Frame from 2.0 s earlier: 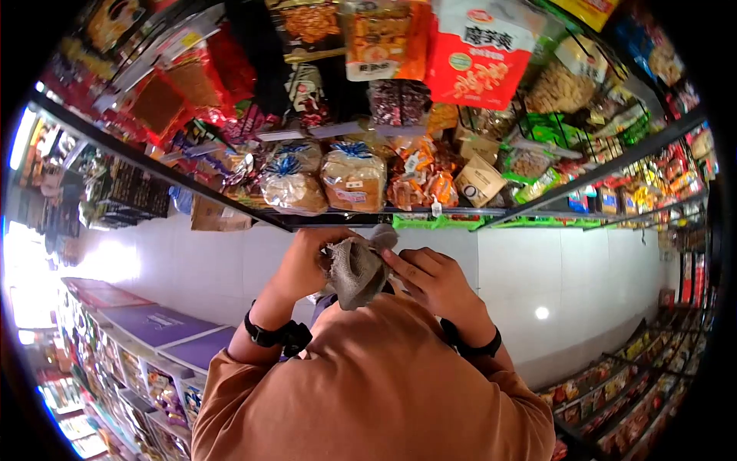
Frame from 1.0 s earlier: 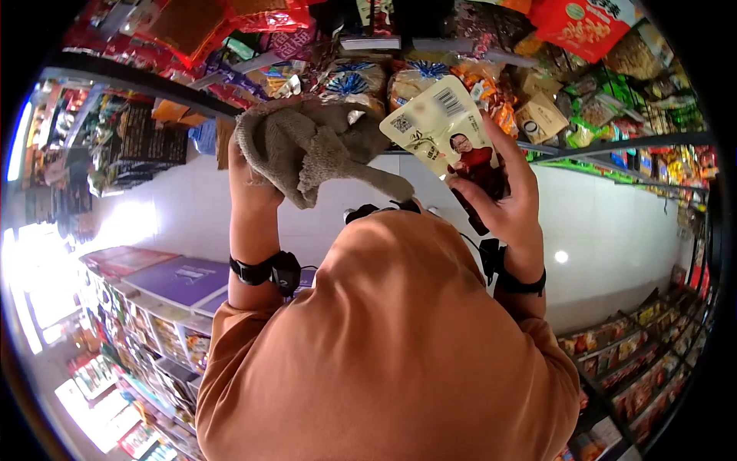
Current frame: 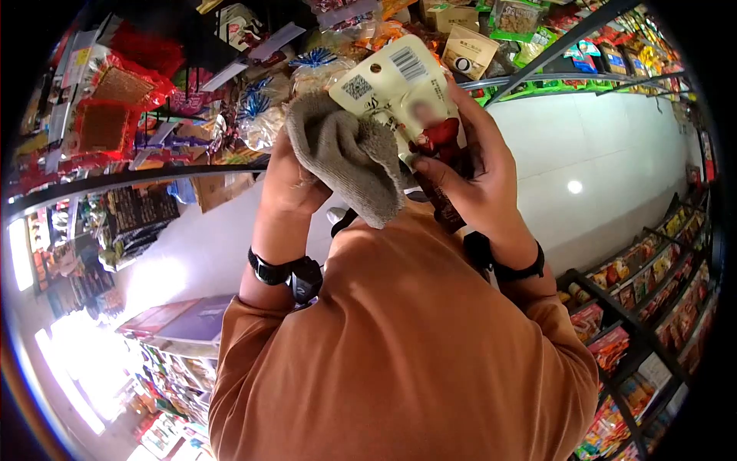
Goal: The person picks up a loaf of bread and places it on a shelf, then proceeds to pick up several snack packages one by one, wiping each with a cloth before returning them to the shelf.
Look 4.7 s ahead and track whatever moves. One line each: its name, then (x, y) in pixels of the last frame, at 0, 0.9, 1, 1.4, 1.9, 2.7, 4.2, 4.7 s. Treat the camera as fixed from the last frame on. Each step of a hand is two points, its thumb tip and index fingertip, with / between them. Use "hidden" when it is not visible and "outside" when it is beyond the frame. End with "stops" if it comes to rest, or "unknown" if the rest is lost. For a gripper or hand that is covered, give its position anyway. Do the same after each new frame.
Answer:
gray knit wiping cloth: (348, 156) (281, 180) (265, 193) (205, 197) (185, 206) (265, 183) (308, 154) (227, 179)
cream and maroon snack packet: (417, 121) (305, 126) (292, 132) (208, 148) (185, 149) (281, 108) (366, 44) (244, 95)
left hand: (319, 129)/(330, 94) (270, 141)/(274, 116) (260, 158)/(258, 129) (197, 174)/(189, 153) (181, 199)/(168, 157) (273, 171)/(262, 111) (295, 131)/(294, 111) (211, 164)/(218, 144)
right hand: (420, 159)/(447, 88) (333, 155)/(326, 90) (312, 154)/(305, 93) (227, 160)/(199, 117) (187, 165)/(185, 115) (288, 122)/(303, 67) (376, 52)/(402, 14) (256, 100)/(281, 56)

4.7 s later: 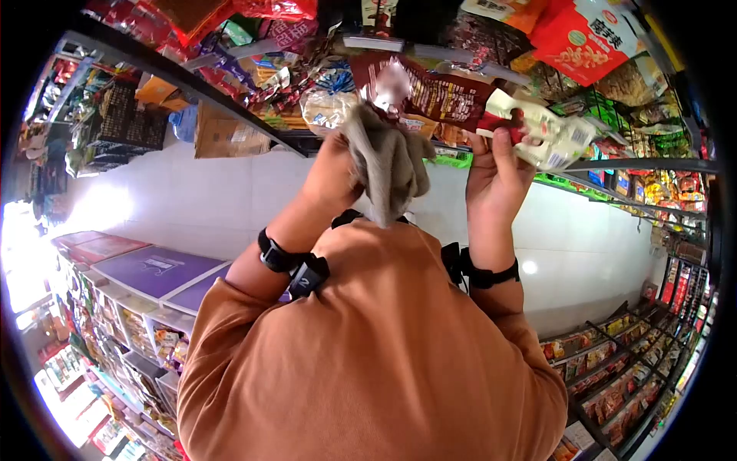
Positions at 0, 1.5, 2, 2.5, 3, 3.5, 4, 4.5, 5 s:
gray knit wiping cloth: (387, 159) (446, 140) (443, 156) (424, 158) (355, 116) (407, 172) (421, 155) (406, 187) (303, 164)
cream and maroon snack packet: (474, 107) (493, 149) (438, 125) (452, 105) (417, 102) (494, 125) (467, 171) (423, 147) (351, 127)
left hand: (385, 134)/(390, 116) (447, 119)/(440, 83) (454, 142)/(447, 112) (405, 148)/(420, 120) (358, 99)/(366, 74) (391, 157)/(418, 134) (430, 161)/(440, 141) (410, 176)/(408, 141) (292, 152)/(304, 133)
right hand: (503, 130)/(527, 112) (489, 169)/(496, 151) (461, 159)/(469, 139) (460, 125)/(457, 108) (397, 121)/(403, 113) (511, 132)/(499, 113) (496, 172)/(502, 153) (448, 169)/(435, 143) (342, 109)/(360, 89)

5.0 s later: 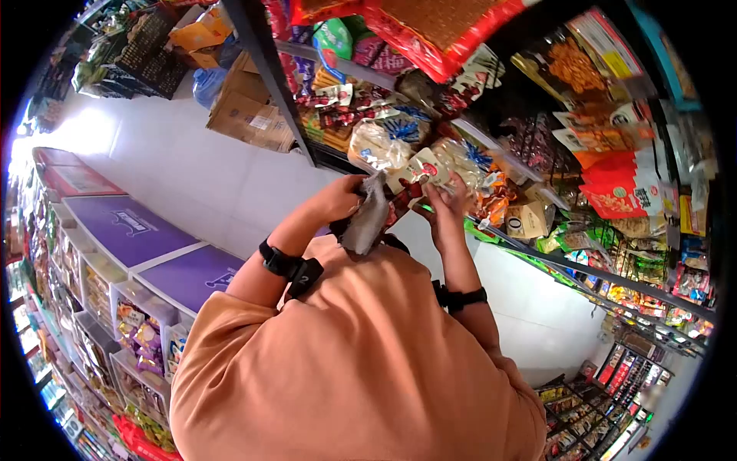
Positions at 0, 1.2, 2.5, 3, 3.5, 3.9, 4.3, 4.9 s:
gray knit wiping cloth: (366, 217) (243, 193) (374, 205) (494, 285) (509, 314) (485, 301) (391, 284) (398, 266)
cream and maroon snack packet: (409, 187) (350, 102) (350, 102) hidden hidden hidden hidden hidden
cream and maroon snack packet: (470, 81) hidden (454, 200) (508, 304) (516, 309) (491, 318) (421, 294) (434, 276)
left hand: (361, 201)/(375, 184) (236, 184)/(243, 173) (366, 195)/(371, 175) (496, 274)/(506, 266) (517, 294)/(524, 292) (490, 285)/(504, 278) (381, 263)/(406, 257) (381, 253)/(406, 245)
right hand: (428, 185)/(446, 169) (459, 94)/(463, 97) (456, 196)/(465, 198) (504, 304)/(509, 301) (491, 329)/(499, 313) (484, 330)/(487, 317) (434, 310)/(434, 290) (453, 291)/(448, 272)

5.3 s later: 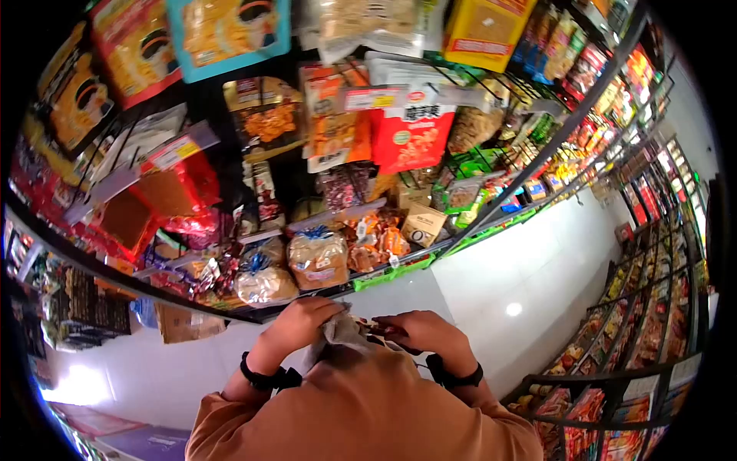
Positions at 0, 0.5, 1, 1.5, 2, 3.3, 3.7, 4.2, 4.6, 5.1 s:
gray knit wiping cloth: (339, 332) (425, 316) (342, 338) (238, 365) (248, 373) (321, 325) (386, 318) (415, 304) (409, 288) (401, 290)
cream and maroon snack packet: (378, 328) (441, 320) (368, 307) (261, 334) (236, 344) (360, 308) (445, 279) (464, 283) (468, 240) (460, 242)
left hand: (322, 320)/(342, 305) (403, 311)/(429, 304) (325, 328)/(325, 318) (234, 358)/(225, 340) (246, 360)/(243, 345) (313, 322)/(314, 307) (379, 319)/(396, 292) (407, 302)/(414, 285) (405, 297)/(407, 271) (393, 285)/(389, 267)
right hand: (390, 333)/(380, 317) (454, 327)/(448, 313) (392, 312)/(381, 297) (282, 353)/(282, 341) (259, 370)/(257, 350) (331, 319)/(331, 303) (412, 294)/(411, 287) (437, 286)/(438, 275) (453, 248)/(448, 241) (463, 237)/(457, 228)

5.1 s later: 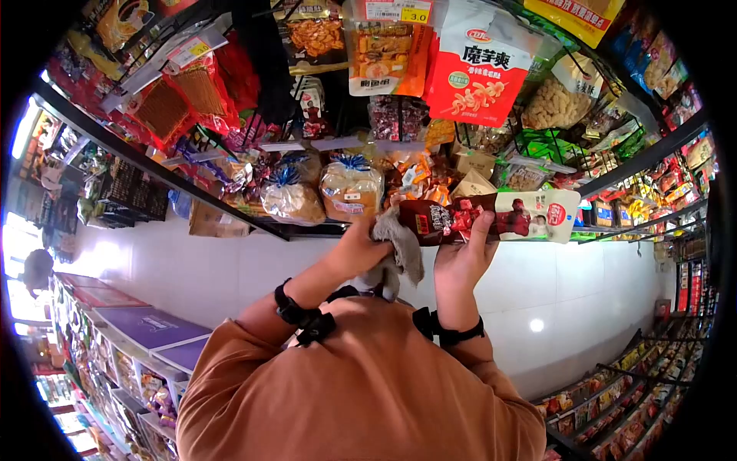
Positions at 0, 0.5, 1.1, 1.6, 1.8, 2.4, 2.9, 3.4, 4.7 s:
gray knit wiping cloth: (397, 248) (377, 230) (396, 269) (368, 271) (361, 265) (350, 238) (360, 245) (361, 234) (294, 217)
cream and maroon snack packet: (484, 218) (488, 227) (474, 248) (404, 260) (395, 261) (386, 247) (384, 239) (384, 255) (300, 207)
left hand: (390, 238)/(395, 216) (359, 196)/(373, 188) (393, 250)/(404, 226) (353, 269)/(378, 248) (353, 259)/(368, 236) (354, 236)/(357, 214) (361, 241)/(365, 217) (363, 239)/(370, 216) (298, 219)/(306, 206)
right hand: (488, 213)/(488, 201) (490, 223)/(494, 204) (465, 241)/(469, 219) (396, 265)/(412, 239) (391, 270)/(408, 253) (374, 261)/(396, 247) (375, 256)/(396, 238) (396, 244)/(398, 245) (312, 205)/(318, 202)

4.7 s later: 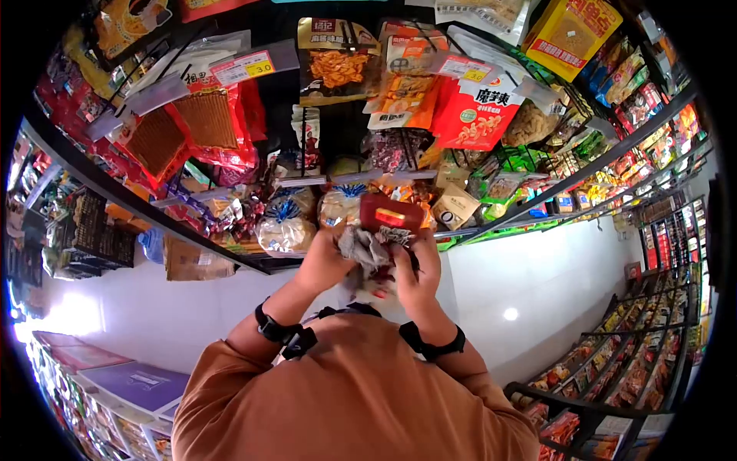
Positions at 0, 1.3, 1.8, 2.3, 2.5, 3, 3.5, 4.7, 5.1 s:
gray knit wiping cloth: (363, 254) (288, 286) (232, 308) (247, 357) (244, 352) (242, 321) (252, 348) (191, 356) (166, 362)
cream and maroon snack packet: (385, 244) (326, 280) (304, 218) (267, 188) (270, 188) hidden hidden hidden hidden
cream and maroon snack packet: (307, 139) (307, 139) (307, 139) (307, 139) (307, 139) (307, 139) (313, 133) (196, 288) (165, 350)
left hand: (367, 255)/(374, 242) (281, 293)/(290, 279) (234, 313)/(233, 300) (242, 359)/(235, 348) (241, 355)/(234, 344) (237, 325)/(234, 314) (247, 349)/(242, 338) (190, 359)/(189, 350) (165, 354)/(161, 348)
right hand: (398, 241)/(402, 238) (343, 265)/(348, 254) (323, 212)/(321, 213) (287, 178)/(285, 177) (290, 180)/(294, 180) (301, 150)/(324, 135) (318, 148)/(331, 140) (206, 307)/(205, 292) (167, 338)/(168, 335)

